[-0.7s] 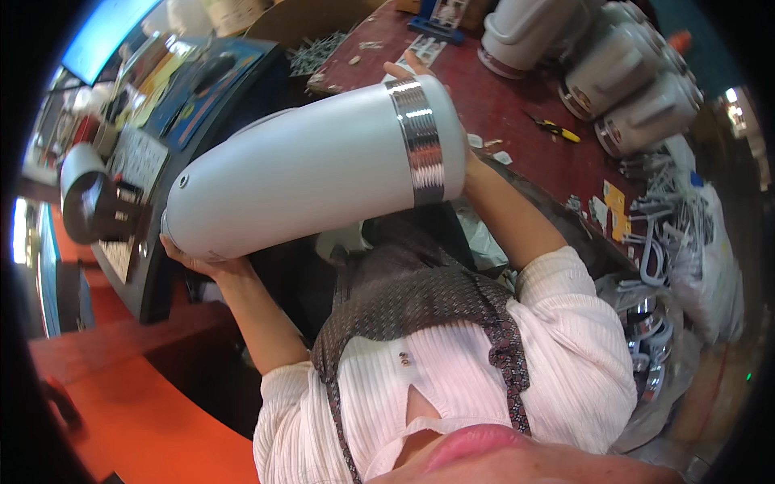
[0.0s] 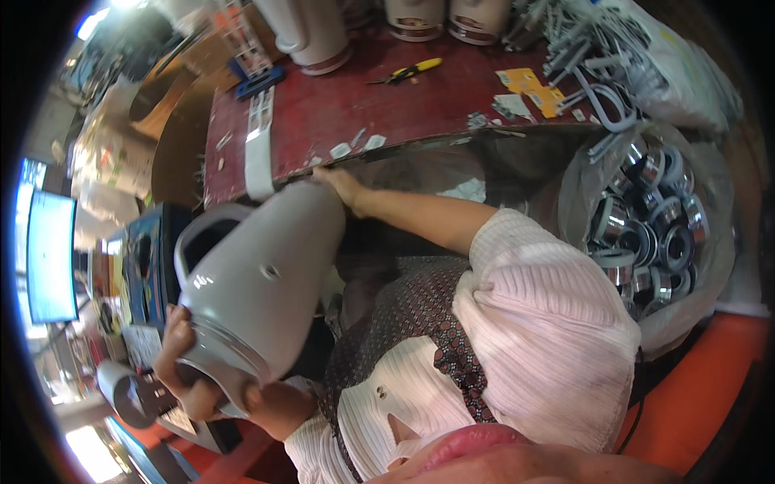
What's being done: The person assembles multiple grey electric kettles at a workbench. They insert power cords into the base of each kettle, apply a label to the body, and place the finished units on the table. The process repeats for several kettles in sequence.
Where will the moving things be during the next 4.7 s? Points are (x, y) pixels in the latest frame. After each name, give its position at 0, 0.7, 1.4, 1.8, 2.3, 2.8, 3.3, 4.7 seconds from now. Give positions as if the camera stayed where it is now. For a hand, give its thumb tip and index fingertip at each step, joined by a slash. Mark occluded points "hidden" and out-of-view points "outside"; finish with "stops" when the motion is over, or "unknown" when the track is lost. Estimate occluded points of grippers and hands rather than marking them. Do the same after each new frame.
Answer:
grey kettle with chrome base band: (260, 284) (254, 280) (292, 317) (275, 331) (277, 321) (283, 313) (308, 286) outside
grey U-shaped plastic carry handle: (609, 103) (608, 107) (516, 35) (368, 273) (343, 224) (240, 251) (233, 269) outside
left hand: (251, 402)/(203, 371) (224, 308)/(218, 310) (281, 321)/(270, 334) (274, 330)/(261, 350) (284, 324)/(270, 347) (302, 319)/(280, 342) (256, 301)/(245, 297) (287, 248)/(263, 232)
right hand: (313, 168)/(309, 187) (631, 131)/(630, 115) (531, 50)/(513, 25) (356, 260)/(339, 254) (331, 194)/(333, 200) (254, 222)/(258, 232) (260, 242)/(256, 239) outside

